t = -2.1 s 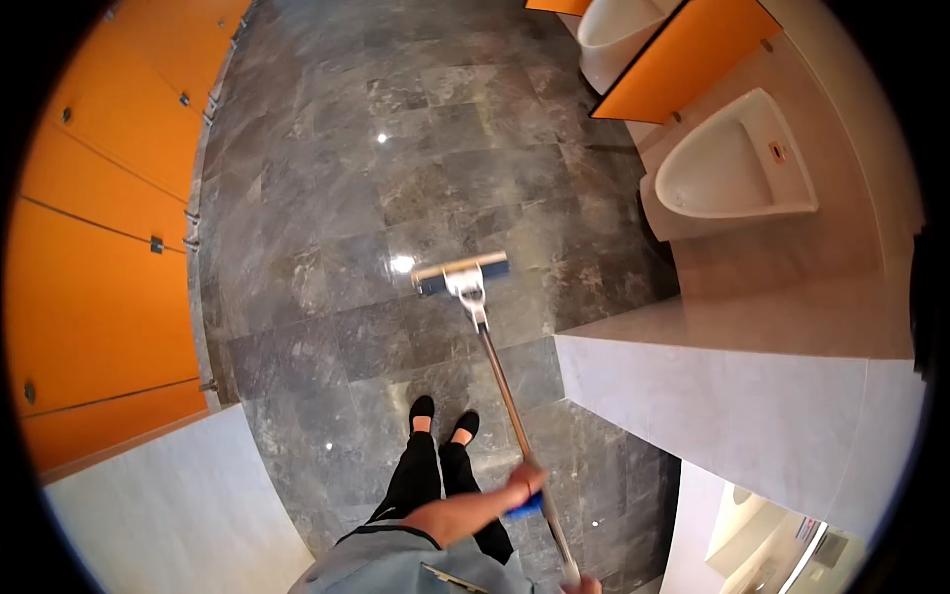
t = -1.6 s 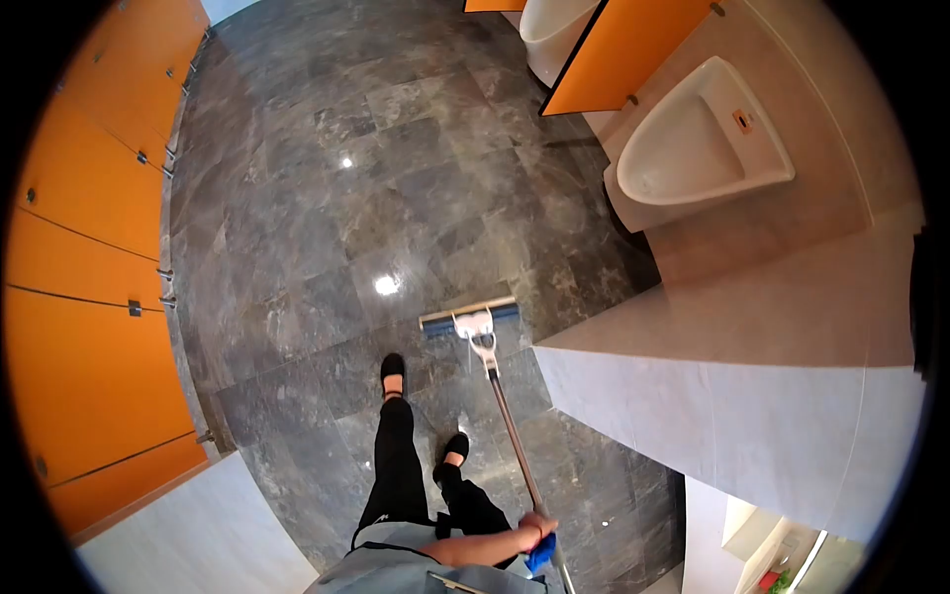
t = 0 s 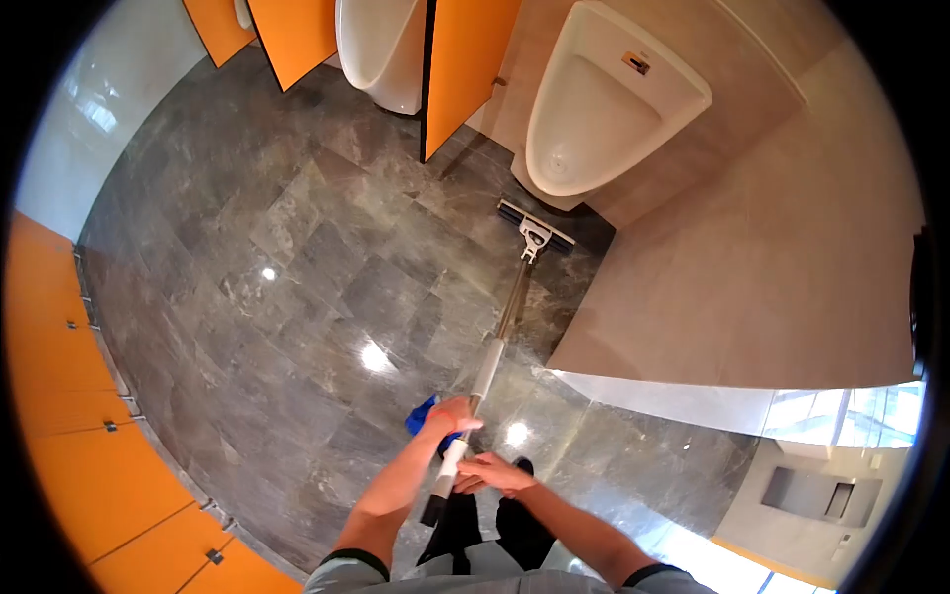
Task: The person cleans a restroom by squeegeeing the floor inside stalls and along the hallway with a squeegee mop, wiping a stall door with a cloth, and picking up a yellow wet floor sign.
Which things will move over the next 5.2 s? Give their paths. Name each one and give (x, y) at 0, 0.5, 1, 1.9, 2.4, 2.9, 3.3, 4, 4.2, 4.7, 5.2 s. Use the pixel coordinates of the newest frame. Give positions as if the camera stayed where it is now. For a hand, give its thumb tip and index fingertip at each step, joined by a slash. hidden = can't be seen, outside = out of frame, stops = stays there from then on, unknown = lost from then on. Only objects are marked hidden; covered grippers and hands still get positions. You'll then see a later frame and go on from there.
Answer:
squeegee sponge mop: (505, 324) (480, 362) (433, 301) (323, 377) (269, 415) (229, 356) (234, 341) (266, 431) (233, 451) (272, 482) (265, 507)
blue cloth: (426, 420) (365, 554) hidden hidden (358, 586) (281, 443) (304, 411) (358, 523) (301, 511) (352, 530) (337, 549)
left hand: (478, 424)/(465, 414) (410, 573)/(397, 564) (412, 521)/(394, 524) unknown
right hand: (461, 467)/(457, 475) (441, 424)/(440, 421) (413, 376)/(414, 381) unknown

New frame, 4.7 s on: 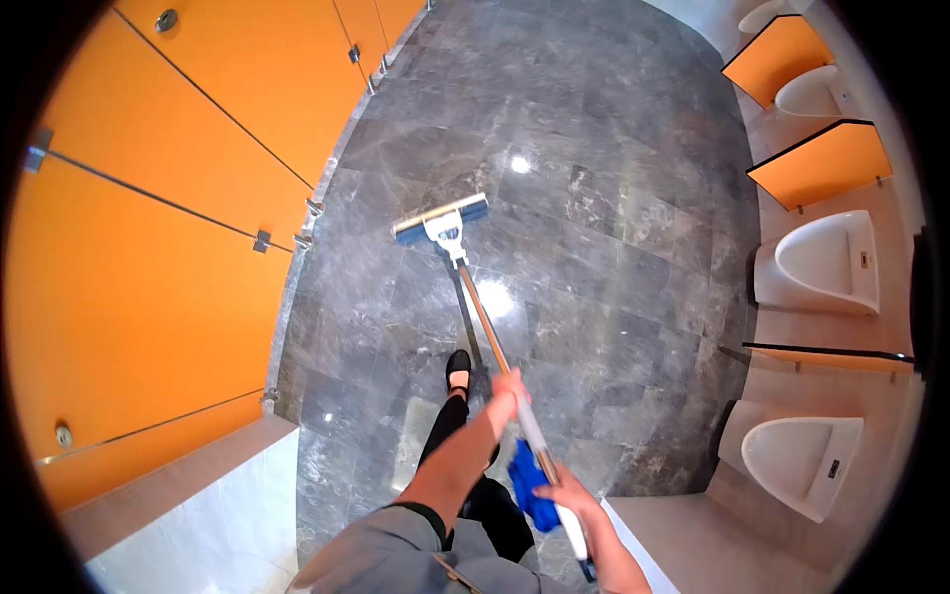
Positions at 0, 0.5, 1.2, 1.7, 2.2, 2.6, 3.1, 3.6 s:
squeegee sponge mop: (500, 356) (456, 353) (394, 347) (532, 450) (666, 388) (724, 372) (709, 394) (693, 417)
blue cloth: (531, 483) (498, 479) (448, 471) (589, 558) (768, 467) (853, 472) hidden hidden

